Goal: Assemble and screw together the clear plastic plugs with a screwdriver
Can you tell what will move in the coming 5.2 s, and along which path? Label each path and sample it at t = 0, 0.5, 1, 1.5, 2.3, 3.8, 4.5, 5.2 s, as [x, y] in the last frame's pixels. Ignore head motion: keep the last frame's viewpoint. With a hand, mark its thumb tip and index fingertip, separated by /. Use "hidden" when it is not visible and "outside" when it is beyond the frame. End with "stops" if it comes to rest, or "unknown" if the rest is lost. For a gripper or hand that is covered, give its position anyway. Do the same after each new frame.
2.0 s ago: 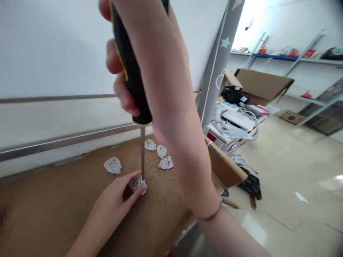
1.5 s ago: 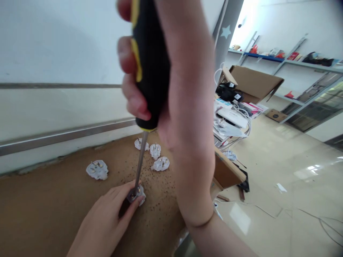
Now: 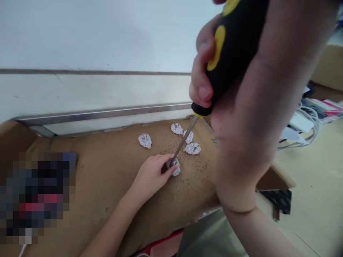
black and yellow screwdriver: [219, 75] [222, 72] [210, 75] [206, 73] [219, 89] [202, 88] [204, 115] hidden
left hand: [176, 166]/[177, 158] [173, 167]/[174, 159] [175, 171]/[175, 159] [174, 170]/[174, 159] [175, 170]/[175, 160] [174, 170]/[172, 161] [173, 176]/[173, 161] [147, 148]/[149, 144]

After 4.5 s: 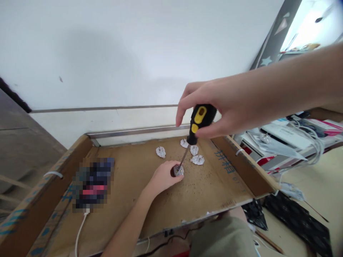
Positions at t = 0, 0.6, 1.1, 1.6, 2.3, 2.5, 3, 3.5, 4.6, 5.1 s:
black and yellow screwdriver: [196, 130] [187, 132] [192, 130] [188, 131] [187, 130] [187, 130] [193, 130] [194, 128] hidden [194, 128]
left hand: [183, 176]/[183, 165] [163, 155]/[165, 153] [182, 172]/[183, 165] stops
right hand: [183, 98]/[189, 101] [177, 126]/[172, 117] [183, 128]/[178, 115] [182, 126]/[176, 115] unknown

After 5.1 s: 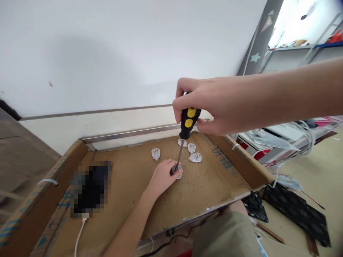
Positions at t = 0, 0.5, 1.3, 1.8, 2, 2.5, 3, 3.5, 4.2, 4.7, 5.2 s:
black and yellow screwdriver: [186, 127] [185, 126] [193, 135] [192, 129] [189, 129] [181, 126] [188, 126] [194, 126] [200, 115] [207, 115] [200, 149]
clear plastic plug with metal pins: [178, 171] [178, 172] [192, 169] [192, 169] [187, 169] [179, 169] [178, 172] stops
left hand: [181, 171]/[181, 167] [181, 171]/[181, 167] [112, 165]/[100, 159] [137, 166]/[130, 154] [177, 176]/[176, 162] [179, 171]/[180, 165] [181, 179]/[179, 164] [180, 179]/[180, 164] [172, 166]/[173, 162] [170, 164]/[170, 157] [166, 162]/[166, 157]
right hand: [202, 121]/[183, 124] [183, 118]/[167, 108] [195, 122]/[194, 121] [196, 126]/[187, 123] [190, 121]/[181, 122] [181, 121]/[169, 114] unknown

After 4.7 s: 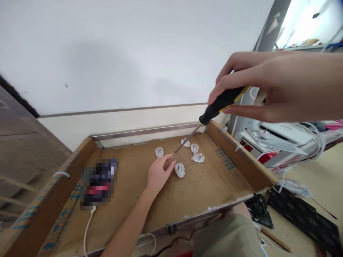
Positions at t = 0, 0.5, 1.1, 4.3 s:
black and yellow screwdriver: [210, 114] [202, 147] [197, 169] [202, 173]

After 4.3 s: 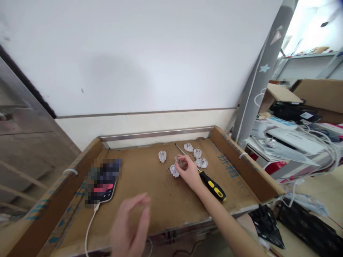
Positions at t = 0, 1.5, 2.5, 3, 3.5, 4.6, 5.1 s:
black and yellow screwdriver: [205, 178] [205, 178] [205, 176] [239, 161] [229, 154] [229, 152] [202, 143]
clear plastic plug cover: [182, 163] [173, 164] [185, 171] [184, 178] [184, 180] [184, 179] [185, 177]
right hand: [177, 164]/[179, 160] [175, 163]/[176, 161] [215, 194]/[217, 182] [252, 144]/[242, 150] [234, 133]/[227, 147] [232, 132]/[226, 145] [197, 121]/[200, 129]

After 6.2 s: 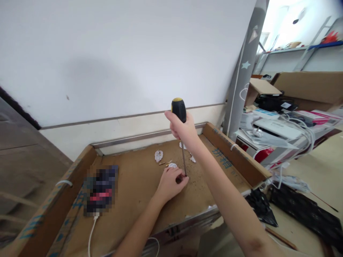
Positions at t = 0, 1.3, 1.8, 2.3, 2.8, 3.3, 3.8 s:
black and yellow screwdriver: [181, 128] [198, 131] [194, 134] [191, 131] [195, 133] [196, 139] [192, 142]
right hand: [164, 112]/[175, 121] [187, 127]/[192, 127] [181, 126]/[191, 130] [183, 120]/[185, 122] [187, 124]/[195, 115] [188, 112]/[195, 104] [184, 134]/[185, 126]

